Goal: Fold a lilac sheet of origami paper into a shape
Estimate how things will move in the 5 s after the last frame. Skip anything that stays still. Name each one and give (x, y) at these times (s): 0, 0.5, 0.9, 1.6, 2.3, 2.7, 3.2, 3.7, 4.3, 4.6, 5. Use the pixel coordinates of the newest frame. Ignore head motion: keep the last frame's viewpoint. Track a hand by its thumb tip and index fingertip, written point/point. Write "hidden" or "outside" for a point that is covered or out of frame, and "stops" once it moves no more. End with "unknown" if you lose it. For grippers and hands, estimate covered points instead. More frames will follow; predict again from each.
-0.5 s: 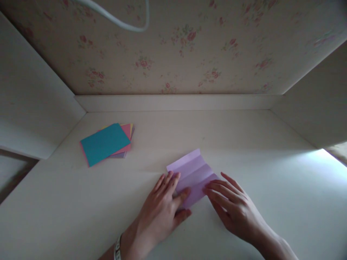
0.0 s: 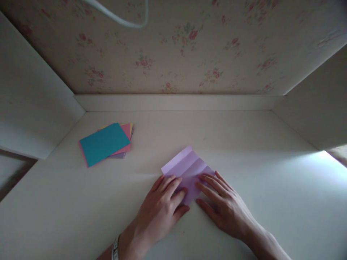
lilac origami paper sheet: (188, 173) (184, 169) (183, 167) (183, 167) stops
left hand: (187, 206)/(187, 191) (181, 194)/(183, 191) (178, 189)/(180, 192) (178, 188)/(180, 189) (176, 187)/(177, 189) (176, 187)/(176, 189) (179, 187)/(177, 187) (178, 186)/(177, 185) stops
right hand: (201, 199)/(195, 184) (194, 195)/(189, 194) (192, 190)/(190, 190) (188, 187)/(189, 189) (188, 185)/(189, 187) (190, 184)/(190, 182) (191, 184)/(189, 182) (193, 184)/(188, 176) (198, 185)/(188, 175) (191, 185)/(189, 176) (196, 182)/(192, 170)

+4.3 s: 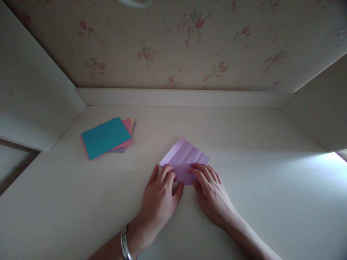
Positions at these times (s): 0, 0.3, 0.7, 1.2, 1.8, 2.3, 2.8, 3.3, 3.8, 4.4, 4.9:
lilac origami paper sheet: (184, 161) (184, 161) (184, 161) (190, 167) (191, 167) (192, 168) (189, 168) (189, 169) (187, 164) stops
left hand: (179, 183)/(178, 181) (179, 183)/(178, 181) (179, 182)/(180, 181) (171, 184)/(183, 184) (170, 179)/(178, 177) (173, 186)/(177, 176) (171, 181)/(175, 172) (186, 194)/(192, 189) (193, 198)/(194, 199) (188, 188)/(187, 190) (186, 183)/(184, 184)
right hand: (198, 182)/(189, 172) (191, 182)/(190, 172) (197, 179)/(193, 167) (218, 181)/(207, 172) (203, 190)/(198, 188) (203, 192)/(196, 187) (201, 192)/(195, 189) (202, 193)/(195, 190) (198, 199)/(195, 194) (195, 194)/(193, 190) (196, 194)/(194, 191)

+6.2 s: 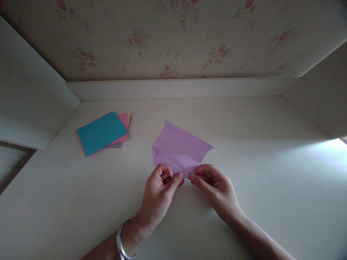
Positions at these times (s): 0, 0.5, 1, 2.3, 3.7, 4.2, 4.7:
lilac origami paper sheet: (179, 150) (178, 151) (178, 150) (181, 157) (186, 155) (185, 154) (183, 153)
left hand: (182, 173)/(171, 177) (179, 171)/(166, 179) (181, 172)/(169, 179) (178, 177)/(172, 175) (191, 208)/(206, 187) (207, 223)/(216, 216) (166, 178)/(174, 174)
right hand: (191, 176)/(196, 176) (185, 177)/(184, 190) (187, 175)/(188, 191) (211, 167)/(207, 175) (193, 178)/(189, 170) (192, 173)/(191, 161) (191, 180)/(184, 176)

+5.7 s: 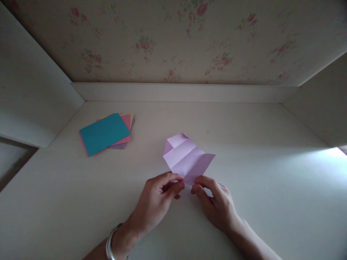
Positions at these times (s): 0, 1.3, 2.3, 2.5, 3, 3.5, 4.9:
lilac origami paper sheet: (188, 159) (195, 152) (191, 153) (192, 155) (197, 159) (189, 153) (179, 158)
left hand: (185, 184)/(185, 181) (185, 181)/(169, 179) (187, 180)/(184, 186) (187, 180)/(183, 189) (187, 181)/(185, 187) (187, 182)/(184, 191) (188, 183)/(185, 193)
right hand: (197, 186)/(194, 184) (194, 180)/(194, 178) (192, 180)/(192, 179) (192, 180)/(193, 178) (195, 178)/(206, 177) (189, 183)/(190, 195) (190, 184)/(188, 202)

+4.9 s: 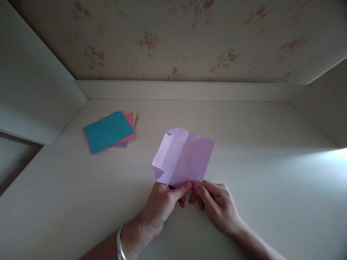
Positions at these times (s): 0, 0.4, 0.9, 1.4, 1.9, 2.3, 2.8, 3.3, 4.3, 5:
lilac origami paper sheet: (183, 157) (185, 158) (183, 158) (191, 160) (190, 158) (182, 157) (180, 154) (181, 154) (183, 154) (180, 154)
left hand: (193, 182)/(189, 193) (193, 183)/(189, 196) (193, 183)/(191, 192) (190, 183)/(192, 189) (182, 178)/(181, 179) (172, 166)/(175, 161) (184, 176)/(183, 180) (180, 176)/(179, 179) (190, 182)/(192, 173) (192, 179)/(191, 175)
right hand: (195, 183)/(192, 201) (195, 185)/(191, 202) (194, 185)/(192, 201) (227, 166)/(225, 159) (220, 171)/(216, 167) (210, 178)/(207, 170) (196, 195)/(187, 185) (195, 189)/(191, 186) (196, 184)/(197, 182) (195, 184)/(195, 180)

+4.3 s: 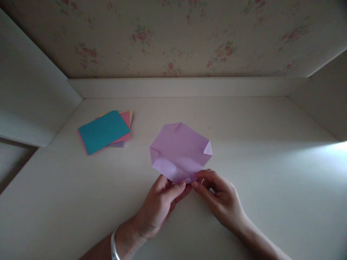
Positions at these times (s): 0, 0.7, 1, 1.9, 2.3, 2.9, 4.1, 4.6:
lilac origami paper sheet: (180, 152) (177, 152) (174, 152) (173, 154) (174, 155) (174, 157) (179, 154) (179, 154)
left hand: (188, 180)/(190, 171) (189, 178)/(189, 173) (187, 177)/(186, 177) (190, 178)/(190, 178) (190, 178)/(190, 178) (189, 176)/(189, 177) (189, 178)/(188, 200) (187, 178)/(189, 200)
right hand: (194, 183)/(195, 180) (193, 183)/(193, 178) (194, 179)/(193, 176) (195, 177)/(205, 179) (195, 176)/(203, 177) (195, 176)/(203, 177) (195, 174)/(205, 179) (194, 176)/(205, 180)

